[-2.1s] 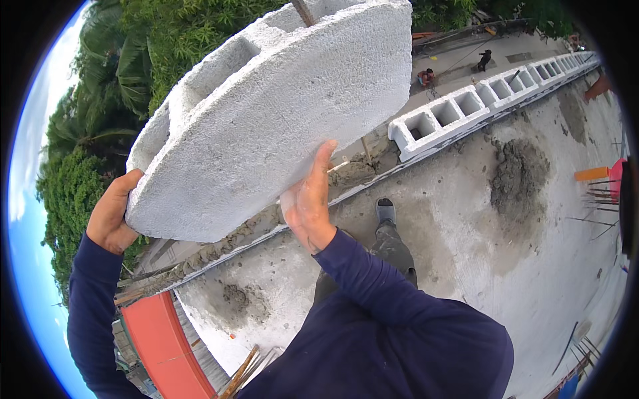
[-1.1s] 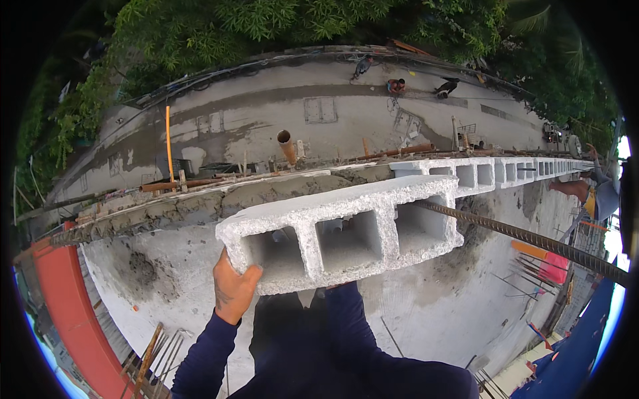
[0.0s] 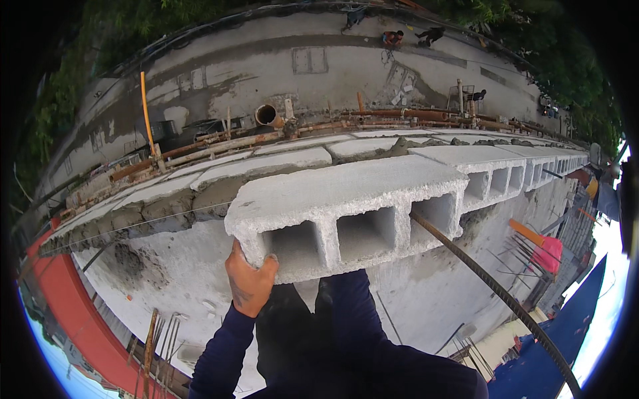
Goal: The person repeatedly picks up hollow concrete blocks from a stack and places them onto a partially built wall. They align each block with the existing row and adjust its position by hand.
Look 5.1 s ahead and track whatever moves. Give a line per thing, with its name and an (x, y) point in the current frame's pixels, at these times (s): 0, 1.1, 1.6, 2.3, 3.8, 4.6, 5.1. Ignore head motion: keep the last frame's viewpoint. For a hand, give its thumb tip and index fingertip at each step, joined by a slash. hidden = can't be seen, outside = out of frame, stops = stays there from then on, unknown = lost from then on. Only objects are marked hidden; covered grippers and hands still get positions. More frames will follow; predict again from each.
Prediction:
white three-cell hollow concrete block: (347, 219) (348, 202) (352, 200) (346, 205) (346, 204) (345, 202) (349, 199)
left hand: (269, 257)/(256, 233) (266, 235)/(257, 215) (277, 222)/(245, 209) (269, 219)/(254, 216) (269, 226)/(253, 213) (269, 224)/(249, 213) (275, 224)/(245, 213)
right hand: (372, 223)/(353, 206) (465, 220)/(469, 206) (426, 193)/(436, 181) (423, 198)/(437, 186) (417, 196)/(434, 185) (418, 194)/(432, 181) (415, 190)/(436, 176)

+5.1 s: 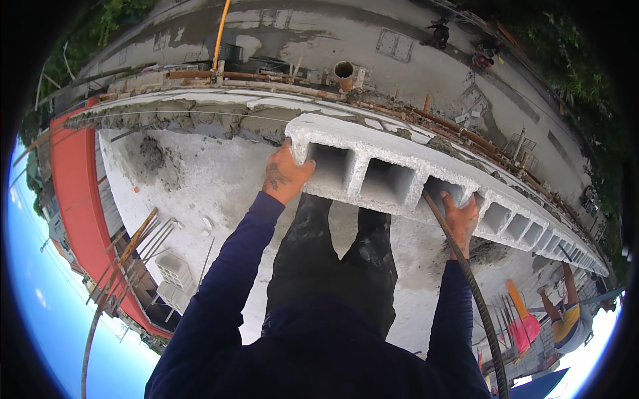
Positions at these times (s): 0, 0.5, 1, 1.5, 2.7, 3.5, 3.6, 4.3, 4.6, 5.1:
white three-cell hollow concrete block: (384, 172) (372, 173) (372, 174) (388, 171) (379, 169) (373, 170) (373, 171) (371, 172) (375, 172) (391, 161)

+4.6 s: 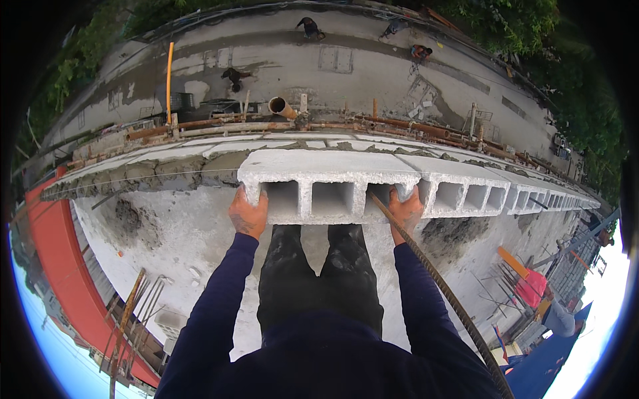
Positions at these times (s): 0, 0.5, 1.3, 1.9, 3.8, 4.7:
left hand: (264, 194)/(247, 184) (267, 189)/(248, 175) (266, 184)/(246, 171) (266, 187)/(246, 175) (214, 248)/(208, 245) (199, 227)/(198, 226)
right hand: (394, 189)/(412, 187) (399, 184)/(418, 181) (396, 186)/(414, 188) (413, 182)/(428, 188) (423, 247)/(422, 248) (380, 265)/(379, 268)

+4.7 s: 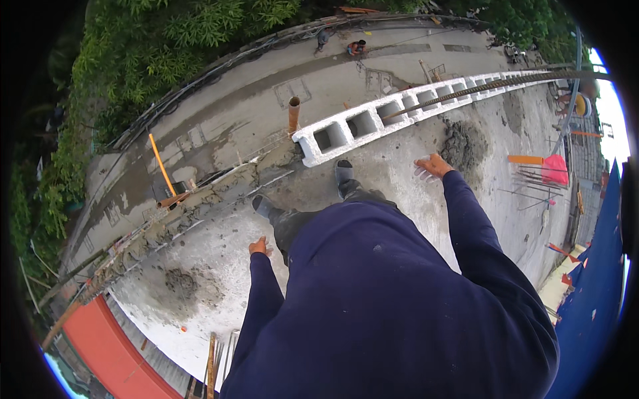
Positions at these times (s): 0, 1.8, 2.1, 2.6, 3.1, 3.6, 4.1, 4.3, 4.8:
left hand: (263, 235)/(260, 239) (318, 167)/(298, 163) (316, 166)/(295, 163) (315, 167)/(294, 164) (313, 167)/(291, 163) (314, 153)/(298, 158) (313, 151)/(299, 156) (312, 152)/(295, 156) (310, 155)/(291, 157)
right hand: (416, 163)/(418, 170) (397, 122)/(407, 111) (396, 120)/(404, 110) (395, 124)/(404, 114) (393, 122)/(403, 113) (391, 118)/(402, 110) (392, 118)/(403, 106) (393, 118)/(403, 106) (427, 89)/(430, 102)

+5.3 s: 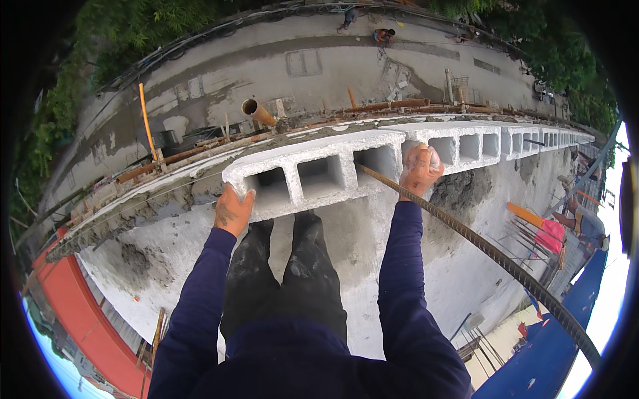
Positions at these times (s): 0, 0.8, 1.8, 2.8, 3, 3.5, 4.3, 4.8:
left hand: (251, 192)/(230, 185) (258, 192)/(233, 185) (192, 223)/(188, 218) (210, 257)/(208, 250) (157, 289)/(156, 275) unknown
right hand: (426, 145)/(423, 165) (427, 168)/(422, 180) (425, 182)/(433, 183) (375, 263)/(382, 262) (349, 255)/(355, 252) (330, 290)/(338, 286) (268, 353)/(276, 351) (273, 296)/(291, 292)

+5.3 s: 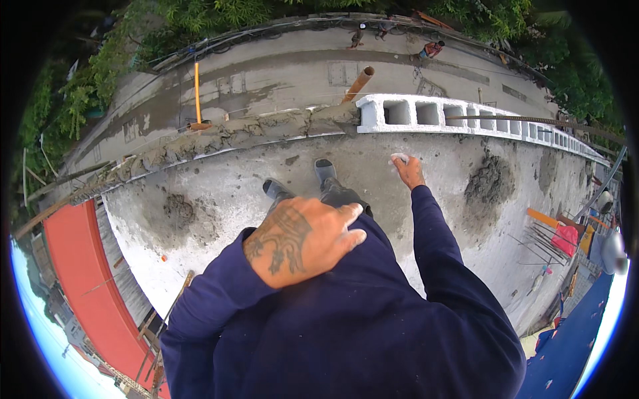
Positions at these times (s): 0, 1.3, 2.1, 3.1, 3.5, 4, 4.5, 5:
left hand: (352, 238)/(351, 206) (380, 115)/(372, 96) (393, 85)/(389, 86) (378, 108)/(388, 101) (379, 108)/(390, 100) (379, 109)/(389, 101) (385, 110)/(394, 98) (251, 189)/(243, 176)
right hand: (394, 157)/(393, 158) (414, 89)/(419, 103) (428, 105)/(429, 119) (434, 116)/(439, 110) (435, 117)/(440, 112) (444, 99)/(441, 112) (419, 112)/(418, 125) (363, 104)/(370, 96)

